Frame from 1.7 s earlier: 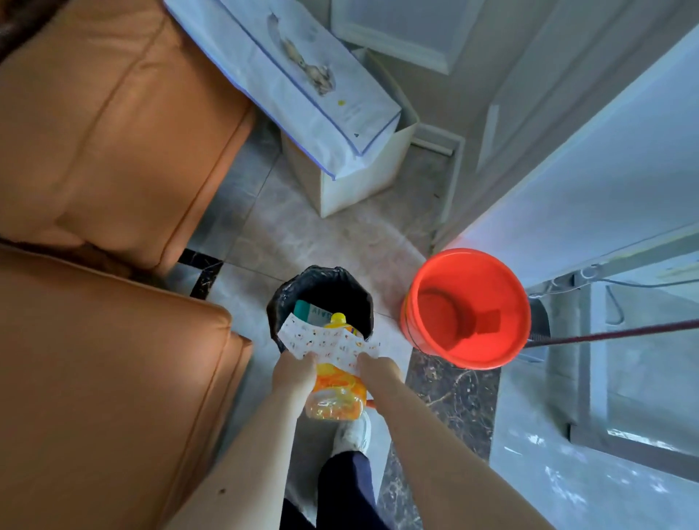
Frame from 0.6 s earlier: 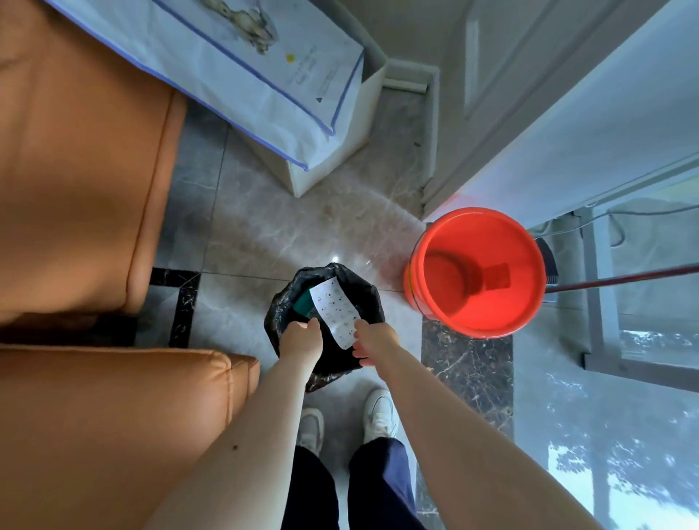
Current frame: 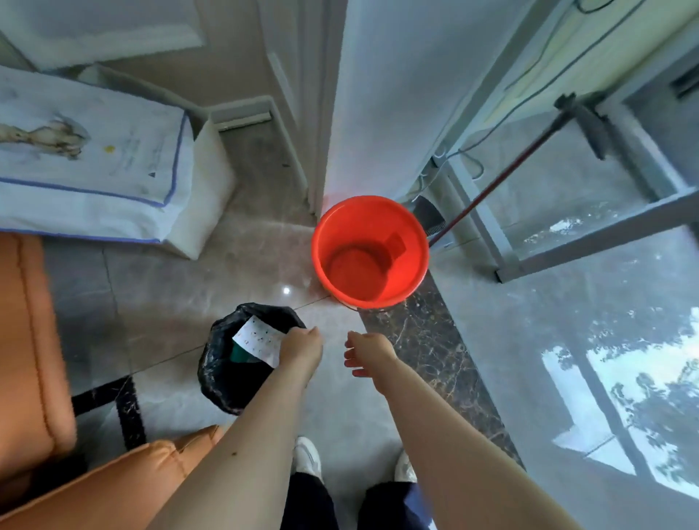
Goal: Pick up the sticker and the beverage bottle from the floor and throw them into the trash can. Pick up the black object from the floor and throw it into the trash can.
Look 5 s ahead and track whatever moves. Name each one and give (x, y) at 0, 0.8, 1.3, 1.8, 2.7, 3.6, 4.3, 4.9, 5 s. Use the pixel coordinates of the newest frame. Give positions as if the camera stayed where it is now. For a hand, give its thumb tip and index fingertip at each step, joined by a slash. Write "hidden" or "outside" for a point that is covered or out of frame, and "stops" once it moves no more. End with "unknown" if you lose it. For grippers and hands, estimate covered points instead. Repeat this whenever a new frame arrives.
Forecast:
left hand: (313, 334)/(317, 344) (642, 466)/(657, 494) outside outside outside outside outside outside outside
right hand: (350, 339)/(347, 349) (680, 511)/(681, 517) outside outside outside outside outside outside outside

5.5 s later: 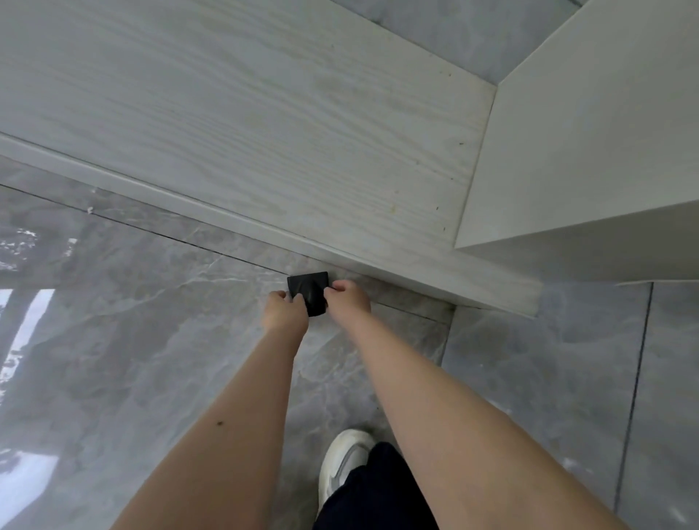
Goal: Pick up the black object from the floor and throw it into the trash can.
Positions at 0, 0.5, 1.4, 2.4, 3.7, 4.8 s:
small black packet: (309, 292) (291, 313) hidden hidden hidden hidden
left hand: (296, 295)/(284, 293) (273, 320)/(268, 317) unknown
right hand: (328, 290)/(328, 285) (306, 309)/(312, 308) unknown

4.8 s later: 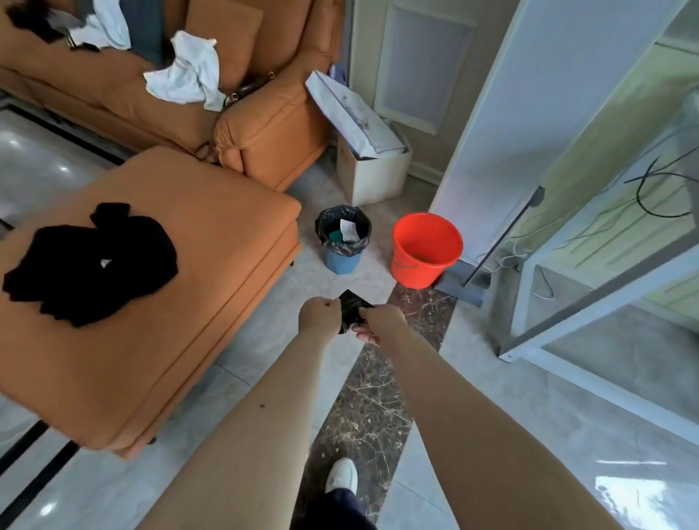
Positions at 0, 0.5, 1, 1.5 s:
small black packet: (352, 309) (341, 216) (339, 179) (347, 172)
left hand: (331, 303)/(329, 319) (330, 213)/(331, 223) (331, 174)/(328, 167) (330, 167)/(331, 175)
right hand: (362, 317)/(358, 316) (350, 223)/(348, 221) (345, 185)/(349, 188) (356, 174)/(359, 179)

